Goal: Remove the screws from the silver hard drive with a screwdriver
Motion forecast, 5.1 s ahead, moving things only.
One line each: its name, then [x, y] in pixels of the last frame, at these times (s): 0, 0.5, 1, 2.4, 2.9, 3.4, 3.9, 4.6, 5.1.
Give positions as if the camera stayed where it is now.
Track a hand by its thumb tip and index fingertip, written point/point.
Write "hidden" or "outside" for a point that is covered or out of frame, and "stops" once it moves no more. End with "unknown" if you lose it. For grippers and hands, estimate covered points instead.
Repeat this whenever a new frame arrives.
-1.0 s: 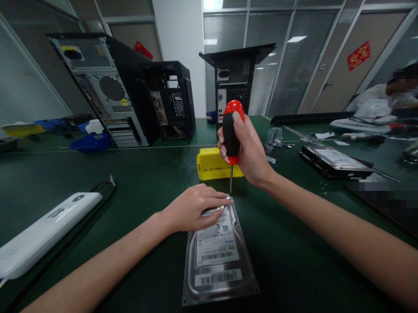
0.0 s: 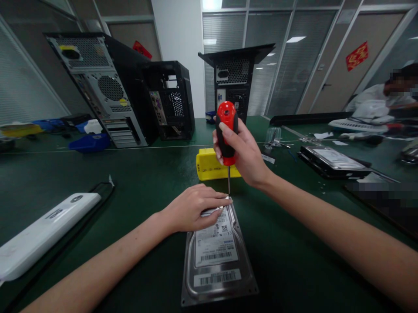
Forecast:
red and black screwdriver: [227, 148] [229, 148] [229, 147] [235, 142] [237, 142] [235, 143] stops
right hand: [222, 128]/[221, 127] [228, 122]/[218, 119] [229, 121]/[218, 118] [237, 115]/[227, 118] [239, 115]/[234, 118] [237, 118]/[235, 120] [237, 118]/[234, 120] [233, 119]/[231, 119] [226, 123]/[236, 113]

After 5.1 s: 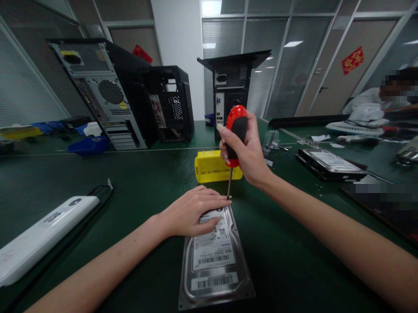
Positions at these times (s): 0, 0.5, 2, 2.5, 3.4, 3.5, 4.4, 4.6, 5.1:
red and black screwdriver: [234, 150] [233, 150] [318, 212] [313, 231] stops
silver hard drive: [213, 249] [213, 249] [213, 249] [213, 249] [213, 249] [213, 249] [213, 249] [216, 248] [227, 249]
left hand: [220, 221]/[235, 205] [219, 220]/[235, 205] [219, 213]/[230, 196] [218, 212]/[229, 196] [217, 208]/[225, 195] [215, 206]/[224, 195] [209, 195]/[220, 194] [212, 196]/[222, 193] [218, 194]/[226, 192]
right hand: [223, 128]/[232, 118] [223, 129]/[229, 120] [297, 201]/[293, 185] [330, 183]/[324, 176] [331, 194]/[322, 197] [331, 193]/[323, 195] [236, 234]/[239, 228] [238, 230]/[239, 227] [244, 231]/[244, 229]

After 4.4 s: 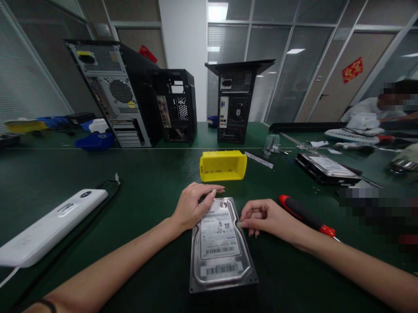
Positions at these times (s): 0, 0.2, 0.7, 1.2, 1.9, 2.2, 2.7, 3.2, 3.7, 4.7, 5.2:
red and black screwdriver: [313, 221] [313, 221] [313, 221] [313, 221] [313, 221] [313, 221] [313, 221] [313, 221] [313, 221] [297, 169] [289, 146]
silver hard drive: [220, 239] [222, 239] [231, 240] stops
small screw: [238, 224] [240, 223] [244, 224] [245, 221] [247, 223] hidden hidden hidden hidden hidden hidden
left hand: [215, 191]/[224, 191] [218, 192]/[226, 191] [223, 190]/[230, 190] [222, 190]/[230, 191] [222, 191]/[230, 191] [222, 191]/[231, 190] [222, 192]/[230, 189] [221, 193]/[230, 184] [224, 207]/[232, 202] [237, 291]/[261, 232] [239, 292]/[263, 231]
right hand: [239, 227]/[241, 223] [241, 224]/[242, 222] [247, 225]/[246, 224] [249, 223]/[245, 223] [252, 228]/[245, 226] [256, 227]/[244, 224] [259, 229]/[243, 224] [261, 232]/[244, 224] [260, 233]/[243, 227] unknown

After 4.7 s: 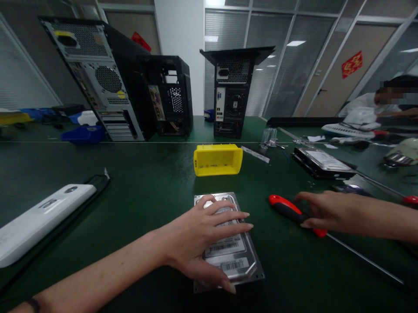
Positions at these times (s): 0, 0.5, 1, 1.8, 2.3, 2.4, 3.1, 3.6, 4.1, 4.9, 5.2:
red and black screwdriver: [291, 162] [286, 135] [270, 152] [273, 157] [280, 158] [280, 158] [271, 160] [265, 160] [270, 160] stops
left hand: [227, 289]/[254, 228] [229, 289]/[256, 227] [229, 286]/[254, 227] [231, 282]/[254, 227] [228, 282]/[255, 228] [228, 282]/[255, 228] [227, 276]/[254, 228] [227, 275]/[254, 227] [231, 280]/[255, 228] stops

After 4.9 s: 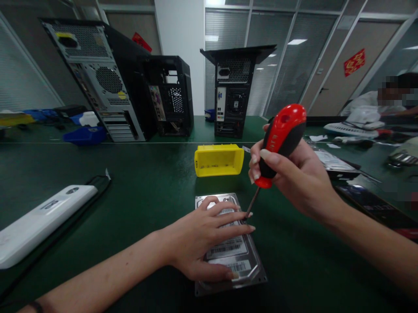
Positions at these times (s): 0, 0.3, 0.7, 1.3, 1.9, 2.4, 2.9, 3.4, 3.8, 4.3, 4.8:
red and black screwdriver: [272, 161] [273, 161] [269, 159] [264, 159] [268, 159] [267, 159] stops
right hand: [262, 156]/[264, 145] [265, 154]/[259, 134] [256, 160]/[264, 143] [258, 163]/[253, 136] [261, 162]/[254, 137] [250, 165]/[257, 142] [249, 170]/[252, 146] [255, 167]/[244, 140] [243, 177]/[251, 153] [253, 171]/[244, 147] [241, 177]/[247, 160]

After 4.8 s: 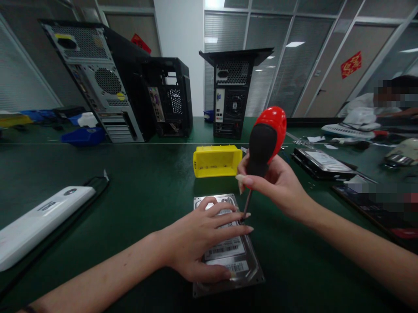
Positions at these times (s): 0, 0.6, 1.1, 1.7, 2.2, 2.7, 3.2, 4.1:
red and black screwdriver: [260, 161] [255, 158] [249, 161] [256, 162] [253, 165] [259, 163] [264, 162] [259, 164]
right hand: [238, 180]/[244, 162] [241, 175]/[240, 155] [242, 176]/[232, 153] [242, 178]/[235, 157] [236, 191]/[237, 165] [248, 175]/[238, 162] [259, 163]/[244, 152] [254, 166]/[249, 156]

